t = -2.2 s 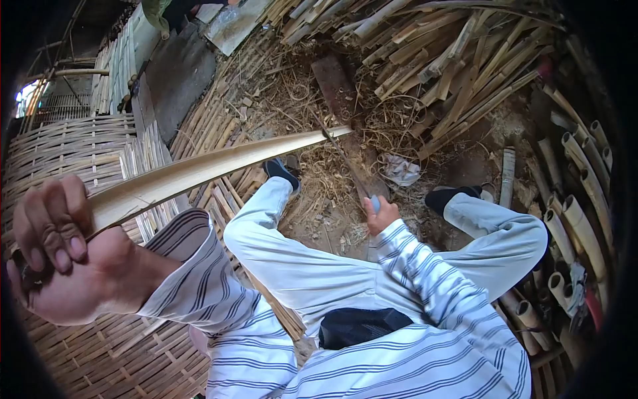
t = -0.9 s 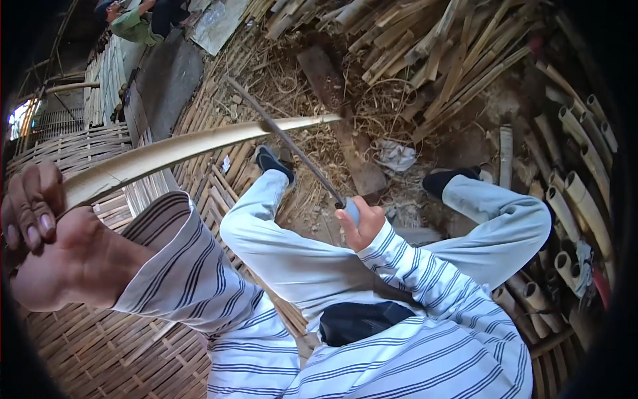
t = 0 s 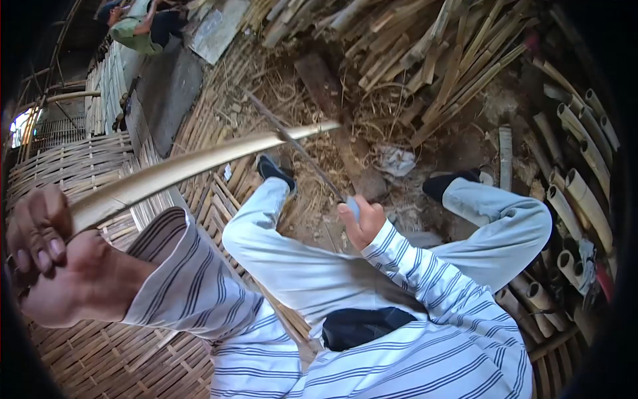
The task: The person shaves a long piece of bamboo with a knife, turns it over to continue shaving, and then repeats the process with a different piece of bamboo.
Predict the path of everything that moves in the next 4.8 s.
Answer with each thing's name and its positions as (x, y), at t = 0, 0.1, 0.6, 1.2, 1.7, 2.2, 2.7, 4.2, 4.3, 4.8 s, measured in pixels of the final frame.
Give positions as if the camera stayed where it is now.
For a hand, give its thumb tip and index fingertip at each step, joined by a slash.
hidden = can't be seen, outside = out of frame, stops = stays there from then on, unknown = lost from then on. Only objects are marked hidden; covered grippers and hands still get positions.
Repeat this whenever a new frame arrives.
long split bamboo strip: (184, 166) (189, 165) (192, 164) (192, 168) (191, 162) (199, 161) (199, 150) (216, 151) (209, 150) (218, 147)
long knife with pale blue handle: (307, 158) (279, 160) (300, 160) (296, 157) (324, 164) (294, 159) (300, 184) (315, 166) (335, 148) (332, 156)
right hand: (341, 206)/(353, 210) (335, 215)/(348, 216) (347, 219)/(353, 217) (336, 206)/(344, 207) (347, 204)/(356, 205) (336, 216)/(348, 212) (328, 216)/(340, 220) (338, 199)/(342, 204) (348, 180)/(355, 188) (346, 184)/(352, 194)

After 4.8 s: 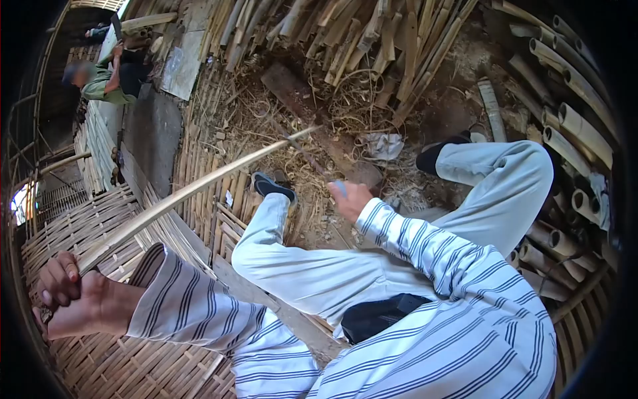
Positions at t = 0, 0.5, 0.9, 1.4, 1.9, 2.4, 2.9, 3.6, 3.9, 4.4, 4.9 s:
long split bamboo strip: (184, 193) (185, 187) (185, 181) (173, 182) (172, 189) (190, 186) (190, 183) (190, 180) (195, 180) (196, 176) (196, 172)
long knife with pale blue handle: (311, 162) (295, 170) (314, 175) (342, 169) (325, 159) (301, 166) (311, 154) (239, 178) (234, 195) (292, 180) (319, 155)
left hand: (38, 301)/(62, 303) (30, 286)/(49, 289) (31, 285)/(51, 277) (39, 281)/(44, 271) (40, 295)/(45, 265) (47, 319)/(54, 301) (44, 308)/(52, 300) (45, 303)/(54, 295) (47, 303)/(56, 300) (40, 288)/(52, 290) (37, 289)/(48, 283)
right hand: (331, 185)/(341, 193) (320, 194)/(327, 196) (327, 200)/(335, 199) (357, 186)/(367, 201) (333, 179)/(345, 188) (320, 190)/(331, 194) (323, 178)/(330, 183) (295, 222)/(309, 225) (299, 232)/(310, 231) (315, 201)/(323, 206) (331, 173)/(340, 186)

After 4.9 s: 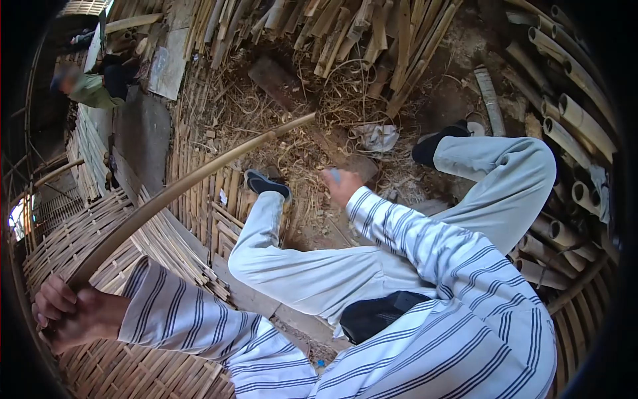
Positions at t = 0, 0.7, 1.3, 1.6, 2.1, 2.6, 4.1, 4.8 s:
long split bamboo strip: (181, 186) (181, 187) (163, 206) (156, 219) (157, 285) (123, 351) (369, 124) (386, 120)
long knife with pale blue handle: (311, 153) (295, 150) (331, 147) (342, 145) (355, 148) (303, 62) (475, 61) (495, 67)
left hand: (41, 325)/(50, 317) (43, 319)/(53, 305) (51, 322)/(59, 314) (54, 333)/(59, 320) (90, 372)/(94, 356) unknown
right hand: (324, 171)/(334, 183) (311, 178)/(321, 180) (343, 166)/(357, 171) (352, 161)/(369, 165) (359, 187)/(371, 189) (332, 193)/(345, 148) (439, 79)/(421, 82) (467, 76)/(448, 77)

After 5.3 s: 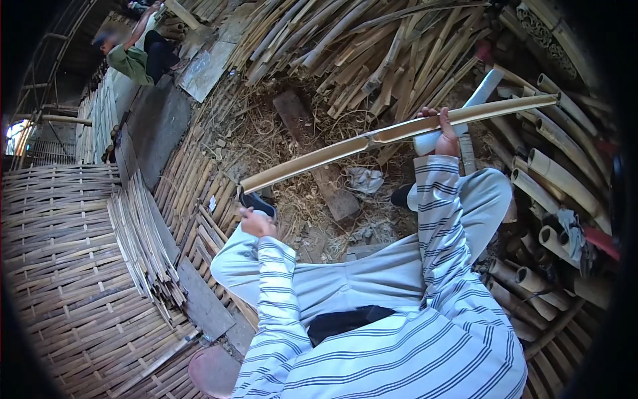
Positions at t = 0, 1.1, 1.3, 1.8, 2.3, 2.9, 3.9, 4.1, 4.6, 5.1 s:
long split bamboo strip: (391, 135) (392, 133) (385, 132) (348, 145) (212, 197) (211, 159) (218, 152) (217, 153) (215, 155) (217, 150)
long knife with pale blue handle: (468, 108) (459, 106) (458, 106) (406, 111) (336, 191) (303, 160) (293, 171) (290, 177) (277, 178) (286, 182)
left hand: (240, 209)/(255, 210) (351, 154)/(350, 150) (348, 191)/(338, 164) (219, 188)/(246, 189) (85, 257)/(121, 263) (134, 140)/(161, 162) (146, 131)/(163, 162) (146, 136)/(161, 165) (148, 148)/(159, 171) (149, 131)/(163, 160)

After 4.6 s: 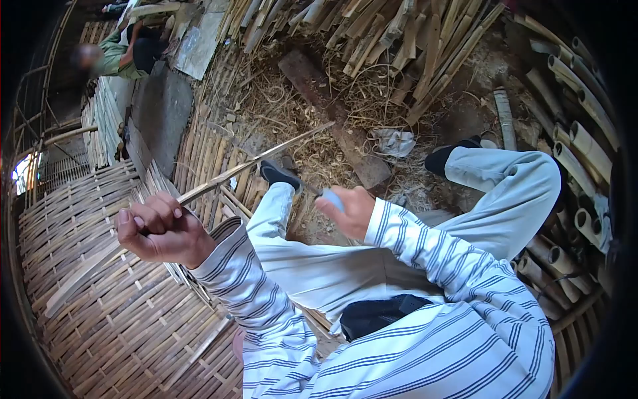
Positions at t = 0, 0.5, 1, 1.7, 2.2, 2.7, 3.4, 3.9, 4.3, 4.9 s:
long split bamboo strip: (204, 189) (204, 183) (217, 201) (213, 192) (214, 185) (215, 181) (207, 176) (198, 179) stops
long knife with pale blue handle: (294, 178) (306, 178) (341, 155) (279, 168) (278, 172) (282, 164) (332, 157) (344, 146) (314, 154) (354, 152)
left hand: (119, 215)/(144, 231) (112, 197)/(142, 221) (141, 243)/(156, 251) (137, 242)/(148, 243) (132, 235)/(146, 238) (128, 227)/(145, 231) (124, 220)/(138, 225) (122, 220)/(133, 222) stops
right hand: (322, 199)/(336, 210) (324, 198)/(335, 206) (348, 178)/(359, 183) (321, 206)/(332, 202) (321, 205)/(331, 204) (319, 201)/(330, 202) (343, 173)/(352, 178) (352, 170)/(361, 180) (340, 183)/(353, 183) (367, 167)/(376, 173)

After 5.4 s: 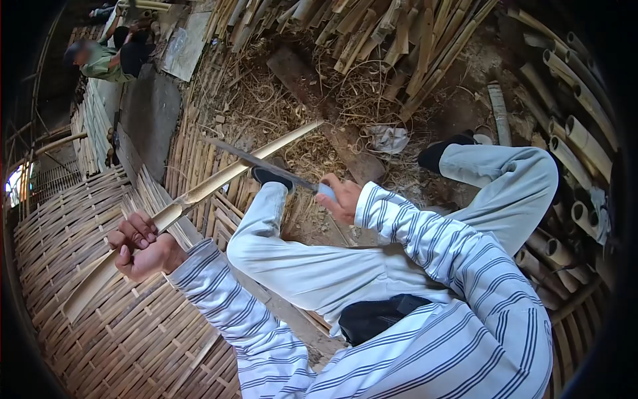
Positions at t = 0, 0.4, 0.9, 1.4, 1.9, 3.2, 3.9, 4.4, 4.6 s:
long split bamboo strip: (192, 198) (190, 202) (186, 202) (189, 196) (191, 184) (184, 182) (200, 185) (203, 173) (196, 171)
long knife with pale blue handle: (271, 168) (321, 151) (340, 146) (348, 145) (281, 148) (346, 143) (306, 134) (345, 133) (340, 136)
left hand: (124, 247)/(130, 248) (122, 249)/(131, 250) (125, 249)/(130, 250) (122, 244)/(127, 246) (117, 234)/(123, 235) (113, 224)/(120, 230) (99, 221)/(126, 227) (100, 207)/(126, 224) (98, 200)/(123, 216)
right hand: (319, 196)/(327, 186) (338, 171)/(347, 168) (352, 168)/(364, 172) (364, 162)/(372, 166) (310, 178)/(323, 178) (359, 163)/(372, 165) (329, 160)/(332, 170) (355, 149)/(366, 159) (347, 155)/(360, 163)

